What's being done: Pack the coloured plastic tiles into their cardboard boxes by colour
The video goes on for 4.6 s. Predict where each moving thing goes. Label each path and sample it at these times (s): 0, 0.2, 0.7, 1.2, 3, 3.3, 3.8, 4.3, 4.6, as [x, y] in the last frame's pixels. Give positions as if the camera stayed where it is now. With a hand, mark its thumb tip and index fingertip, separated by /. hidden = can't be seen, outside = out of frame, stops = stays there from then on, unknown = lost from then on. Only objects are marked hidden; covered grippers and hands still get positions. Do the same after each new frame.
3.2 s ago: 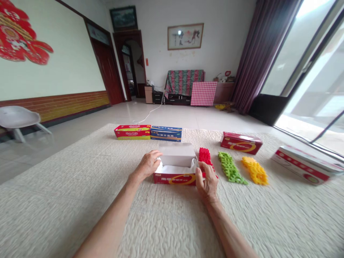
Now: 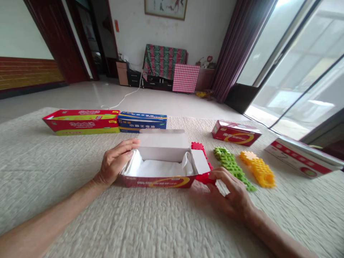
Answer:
open red cardboard box with white lining: [158, 169] [158, 170] [158, 171] [158, 170] [162, 172] [154, 176] [162, 173] [152, 171] [152, 172]
stack of red triangular tiles: [205, 178] [201, 200] [204, 202] stops
red square window tile: hidden hidden hidden [209, 176] [194, 158] [146, 166] [141, 176] stops
left hand: [132, 153]/[139, 149] [132, 153]/[139, 149] [137, 151]/[143, 146] [144, 151]/[154, 146] [135, 154]/[149, 151] [133, 154]/[148, 152] [138, 152]/[149, 151] [134, 148]/[144, 150] [134, 149]/[144, 151]
right hand: [212, 186]/[209, 183] [209, 196]/[207, 194] [210, 173]/[206, 163] [212, 172]/[210, 169] [198, 167]/[198, 152] [150, 173]/[151, 165] [184, 139]/[185, 138] unknown

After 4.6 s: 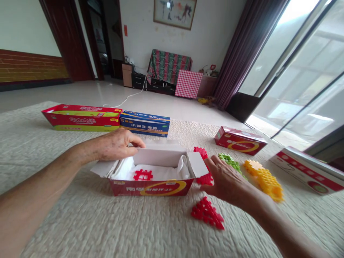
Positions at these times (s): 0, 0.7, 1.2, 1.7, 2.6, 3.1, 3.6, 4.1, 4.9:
open red cardboard box with white lining: [152, 175] [159, 182] [145, 185] [158, 181] [156, 181] [156, 181] [157, 182] [160, 184] [160, 188]
solid red square tile: [205, 178] [213, 150] [146, 170] [142, 183] stops
solid red square tile: hidden hidden hidden hidden hidden hidden hidden [172, 161] [165, 190]
left hand: [135, 149]/[145, 152] [131, 154]/[145, 155] [131, 154]/[145, 157] [133, 155]/[146, 156] [135, 154]/[145, 156] [133, 155]/[145, 157] [132, 155]/[145, 157] [134, 155]/[147, 157] [138, 158]/[151, 159]
right hand: [204, 184]/[205, 171] [212, 158]/[215, 143] [148, 181]/[151, 165] [196, 143]/[196, 139] unknown

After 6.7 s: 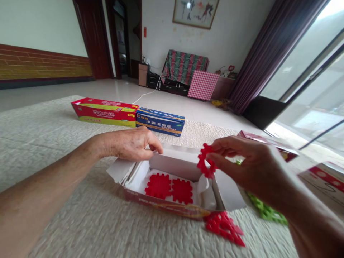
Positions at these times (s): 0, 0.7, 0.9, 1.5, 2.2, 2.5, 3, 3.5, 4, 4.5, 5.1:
open red cardboard box with white lining: [169, 188] [170, 190] [169, 189] [166, 187] [164, 190] [164, 190] [164, 189] [166, 192] [159, 193] [165, 189] [166, 189]
red tile with round opening: [207, 161] [181, 190] stops
red square window tile: hidden hidden hidden hidden [215, 161] [216, 160] [215, 162] [201, 156] [156, 182] [155, 185] [155, 185]
right hand: [213, 154]/[211, 153] [195, 169]/[194, 173] [218, 151]/[217, 154] [221, 159]/[219, 157] [222, 160]/[221, 160] [222, 161]/[221, 159] [223, 163]/[221, 166] [210, 156]/[206, 151] [163, 175]/[161, 179] [224, 146]/[221, 146] [219, 156]/[210, 148]

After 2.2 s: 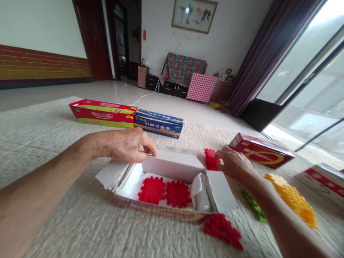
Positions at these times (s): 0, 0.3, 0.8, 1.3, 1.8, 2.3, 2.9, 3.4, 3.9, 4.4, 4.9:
red square window tile: [213, 163] [213, 162] [213, 164] [198, 158] [154, 185] [153, 188] stops
red textured roof tile: hidden hidden hidden hidden hidden [210, 155] [212, 156] [215, 161] [206, 153] [179, 184] [179, 188]
right hand: [220, 162]/[219, 162] [220, 163]/[218, 161] [220, 165]/[219, 168] [207, 158]/[203, 153] [161, 178]/[159, 181] [221, 148]/[218, 148] [216, 159]/[208, 150] [215, 165]/[211, 159] [203, 163]/[201, 141] [172, 195]/[172, 175] [174, 202]/[177, 184]

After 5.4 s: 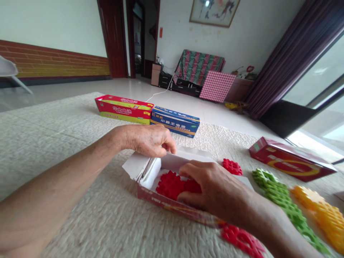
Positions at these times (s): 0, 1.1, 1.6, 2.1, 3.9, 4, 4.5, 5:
red textured roof tile: [191, 188] hidden [197, 193] stops
red square window tile: hidden [221, 164] [229, 165] [233, 166] [247, 174] [228, 176] [170, 184] [170, 184]
right hand: [182, 191]/[183, 183] [172, 189]/[174, 185] [206, 172]/[200, 167] [240, 170]/[233, 161] [260, 190]/[245, 163] [235, 191]/[224, 162] [183, 191]/[174, 171] [242, 170]/[233, 159]

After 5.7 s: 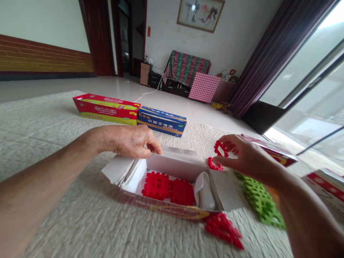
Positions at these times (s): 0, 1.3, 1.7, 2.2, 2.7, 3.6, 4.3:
red tile with arched opening: [221, 150] [182, 190] stops
red tile with arched opening: [215, 163] [215, 163] [203, 163] [182, 162] [182, 188] stops
red open frame tile: hidden hidden hidden [213, 164] [213, 164] [213, 164] [208, 147]
right hand: [214, 158]/[217, 145] [220, 164]/[214, 157] unknown

